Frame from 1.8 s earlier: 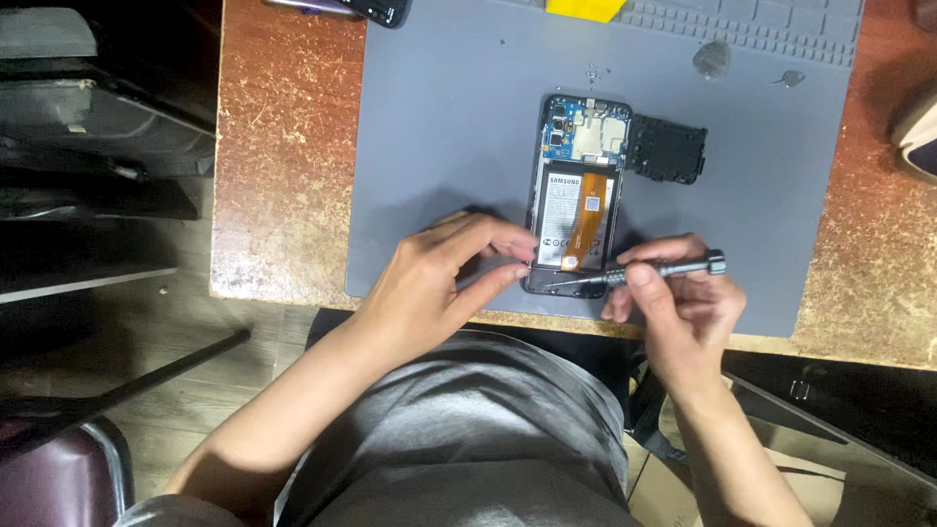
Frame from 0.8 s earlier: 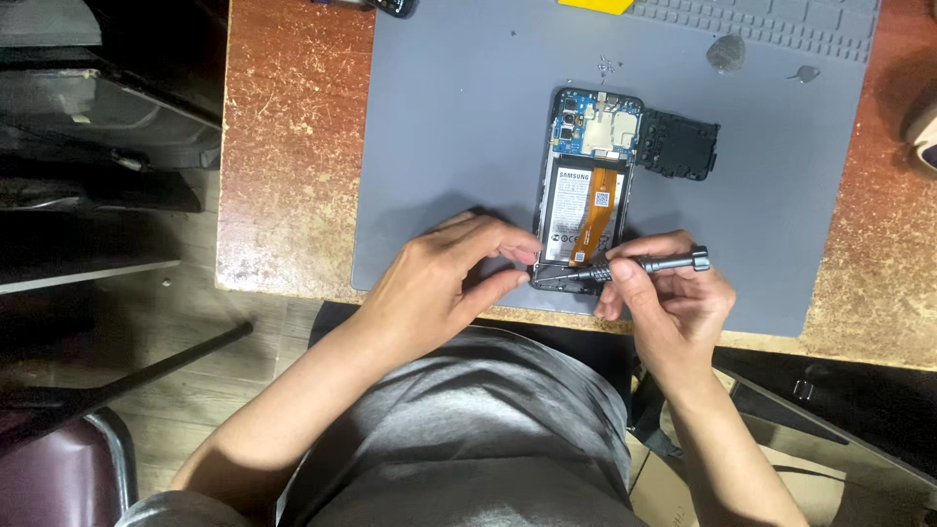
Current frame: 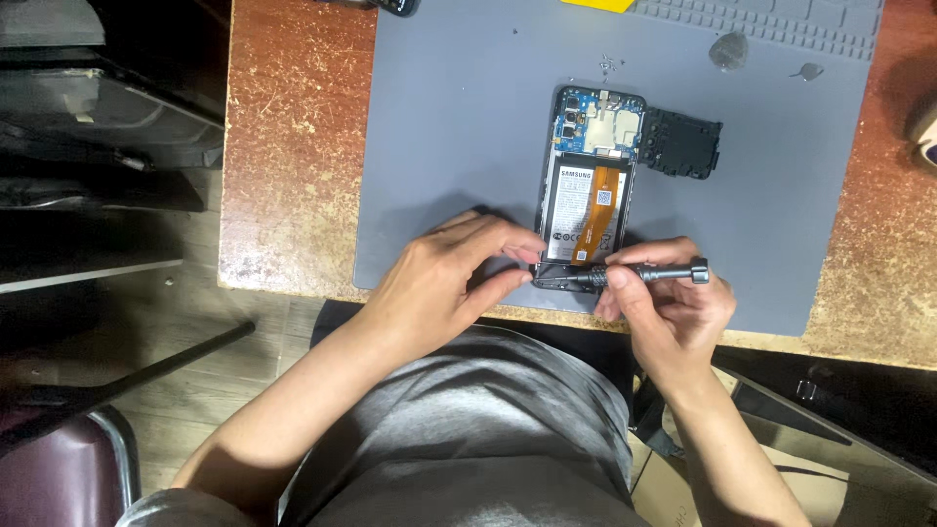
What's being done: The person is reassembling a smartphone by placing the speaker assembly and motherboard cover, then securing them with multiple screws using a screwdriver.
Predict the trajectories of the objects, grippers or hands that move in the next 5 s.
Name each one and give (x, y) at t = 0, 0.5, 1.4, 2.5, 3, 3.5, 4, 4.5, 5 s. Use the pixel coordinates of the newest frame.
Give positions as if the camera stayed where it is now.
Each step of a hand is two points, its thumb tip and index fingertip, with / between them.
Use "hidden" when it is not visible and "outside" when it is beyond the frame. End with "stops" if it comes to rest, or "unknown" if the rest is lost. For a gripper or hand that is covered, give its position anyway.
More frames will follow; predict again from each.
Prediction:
gray metal precision screwdriver: (630, 275) (631, 281) (621, 287) (611, 300) (606, 302) (607, 296) (608, 301) (612, 300) (602, 302)
left hand: (527, 276)/(536, 253) (531, 276)/(538, 254) (568, 291)/(576, 258) (572, 314)/(599, 246) (557, 299)/(579, 263) (568, 343)/(591, 269) (561, 304)/(585, 255) (572, 337)/(595, 259) (561, 298)/(582, 259)
right hand: (612, 269)/(618, 262) (611, 271)/(620, 262) (557, 276)/(596, 278) (552, 292)/(583, 270) (544, 314)/(575, 265) (553, 299)/(574, 282) (549, 295)/(590, 272) (552, 303)/(571, 282) (547, 304)/(580, 278)

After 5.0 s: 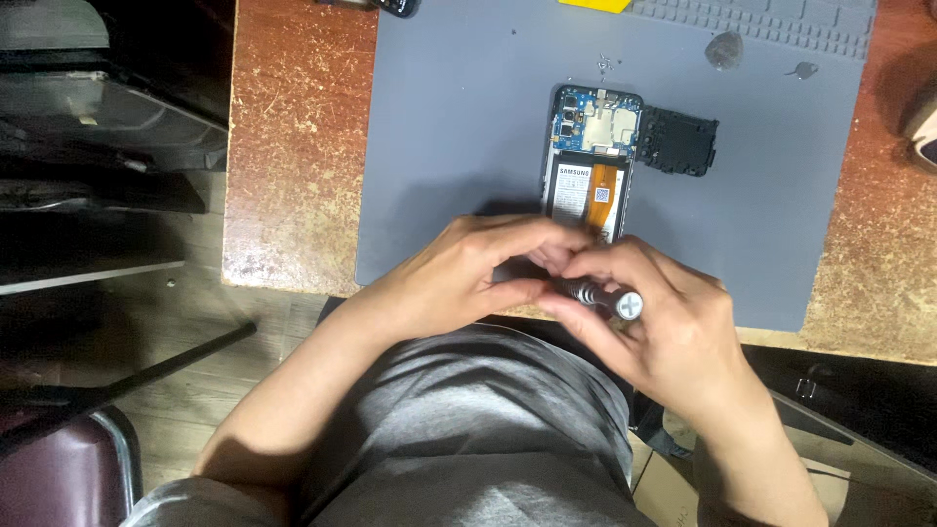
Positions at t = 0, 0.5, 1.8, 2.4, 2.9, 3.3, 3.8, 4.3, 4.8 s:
gray metal precision screwdriver: (602, 297) (598, 318) (710, 92) (711, 91) (712, 225) (671, 273) (661, 265) stops
left hand: (561, 293)/(582, 255) (567, 317)/(577, 261) (555, 263)/(566, 228) (554, 266)/(568, 228) (552, 258)/(560, 232) (561, 265)/(573, 249) (560, 265)/(571, 255) stops
right hand: (548, 299)/(580, 274) (545, 318)/(554, 273) (678, 86)/(679, 79) (681, 87)/(677, 78) (692, 219)/(680, 209) (650, 268)/(642, 265) (640, 261)/(634, 259) stops

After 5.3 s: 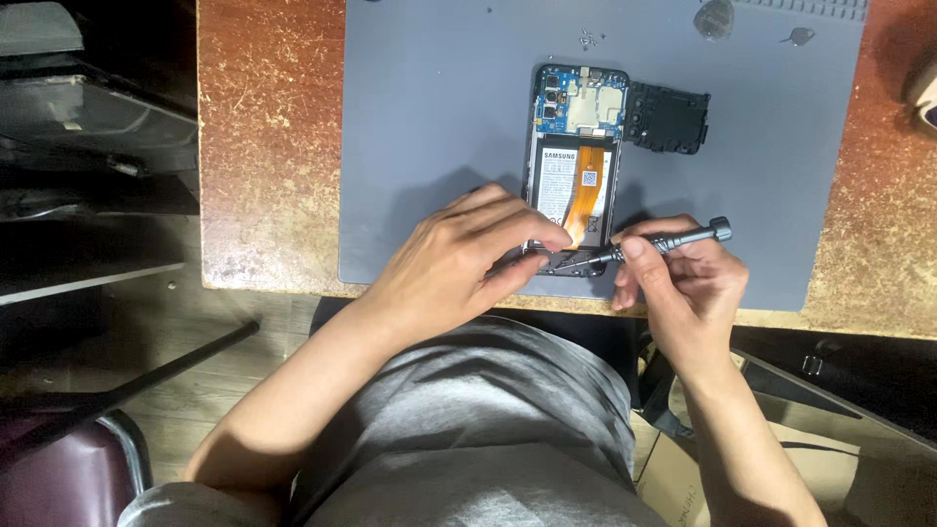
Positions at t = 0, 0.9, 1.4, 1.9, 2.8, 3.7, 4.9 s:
gray metal precision screwdriver: (650, 246) (633, 271) (619, 271) (625, 287) (624, 285) (624, 302) (629, 284)
left hand: (547, 258)/(558, 248) (583, 287)/(593, 248) (579, 291)/(605, 232) (579, 292)/(604, 247) (587, 303)/(604, 255) (577, 297)/(590, 259) (586, 317)/(612, 245)
right hand: (627, 244)/(623, 240) (574, 271)/(616, 270) (565, 283)/(607, 259) (571, 293)/(604, 251) (569, 285)/(612, 264) (566, 314)/(594, 267) (577, 296)/(591, 273)

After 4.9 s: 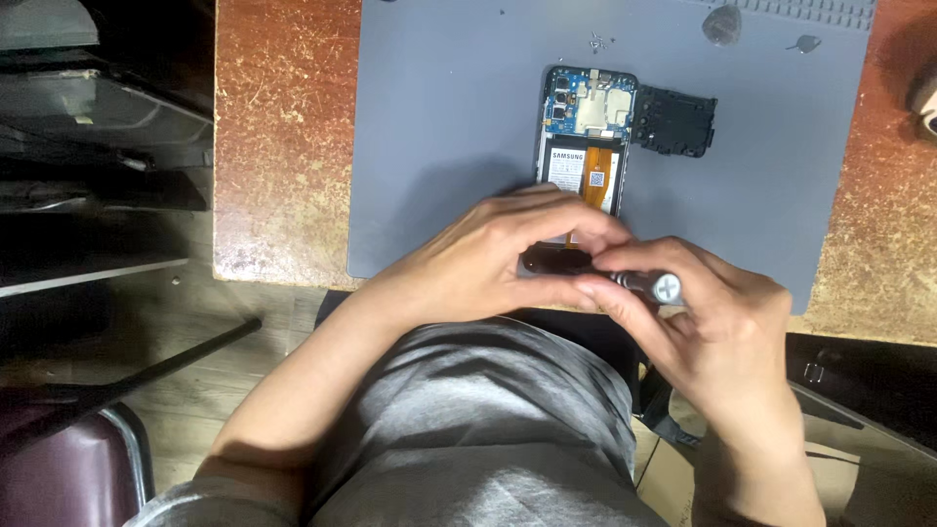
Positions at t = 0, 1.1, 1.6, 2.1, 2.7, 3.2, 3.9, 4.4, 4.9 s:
gray metal precision screwdriver: (638, 283) (725, 222) (688, 78) (666, 62) (701, 78) (681, 196) (641, 203) (655, 216) (673, 269)
left hand: (596, 313)/(623, 243) (585, 262)/(606, 205) (551, 194)/(552, 116) (552, 202)/(557, 129) (551, 200)/(557, 130) (552, 197)/(558, 161) (543, 207)/(548, 191) (528, 194)/(530, 175) (532, 191)/(540, 172)
right hand: (586, 293)/(600, 271) (651, 229)/(666, 216) (673, 67)/(676, 61) (651, 53)/(652, 50) (693, 73)/(690, 64) (682, 194)/(669, 179) (643, 202)/(631, 190) (657, 216)/(641, 205) (677, 262)/(662, 259)

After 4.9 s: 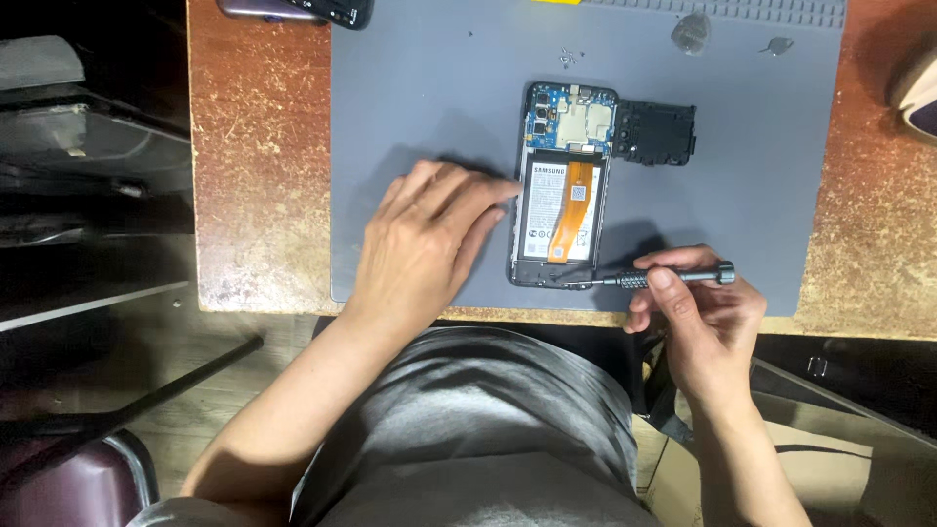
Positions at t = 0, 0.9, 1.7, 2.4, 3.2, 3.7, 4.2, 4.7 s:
gray metal precision screwdriver: (653, 277) (657, 278) (666, 283) (661, 292) (665, 296) (633, 297) (637, 309) (628, 296)
left hand: (503, 208)/(511, 189) (541, 260)/(548, 231) (569, 278)/(585, 253) (562, 272)/(582, 254) (559, 266)/(578, 254) (588, 312)/(604, 266) (579, 299)/(605, 256) (597, 344)/(621, 255)
right hand: (656, 269)/(642, 266) (655, 270)/(646, 267) (666, 273)/(660, 268) (651, 288)/(653, 279) (623, 291)/(642, 280) (571, 311)/(617, 273) (570, 323)/(602, 265) (581, 306)/(601, 284)

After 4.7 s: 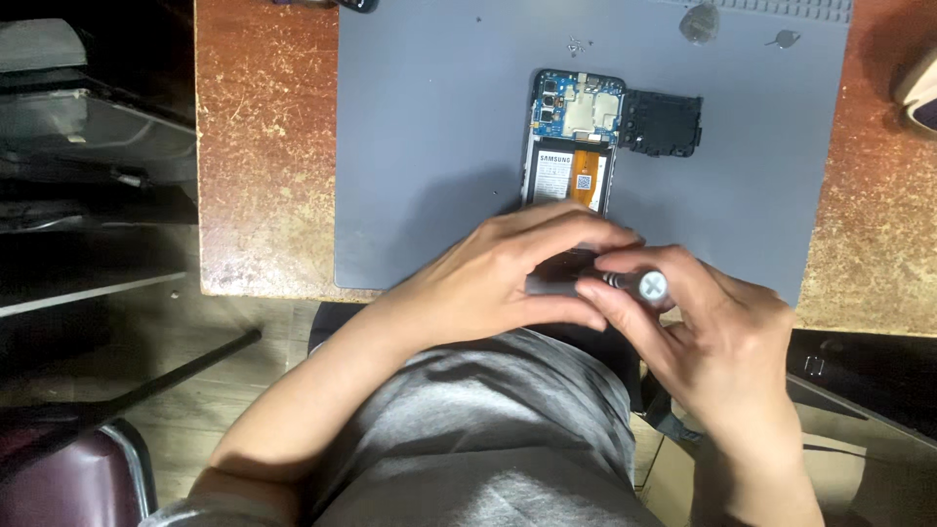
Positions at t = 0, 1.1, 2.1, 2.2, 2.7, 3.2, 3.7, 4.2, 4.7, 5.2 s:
gray metal precision screwdriver: (634, 284) (647, 286) (582, 183) (581, 183) (582, 182) (663, 231) (693, 286) (691, 292) stops
left hand: (603, 330)/(629, 242) (586, 289)/(604, 226) (470, 181)/(474, 149) (471, 183)/(475, 149) (469, 182)/(476, 153) (493, 197)/(497, 171) (585, 281)/(595, 250) (594, 282)/(606, 256) stops
right hand: (587, 294)/(607, 272) (592, 300)/(612, 268) (569, 185)/(573, 170) (566, 185)/(572, 171) (566, 182)/(569, 169) (650, 227)/(644, 219) (689, 280)/(684, 275) (685, 285)/(685, 279) stops

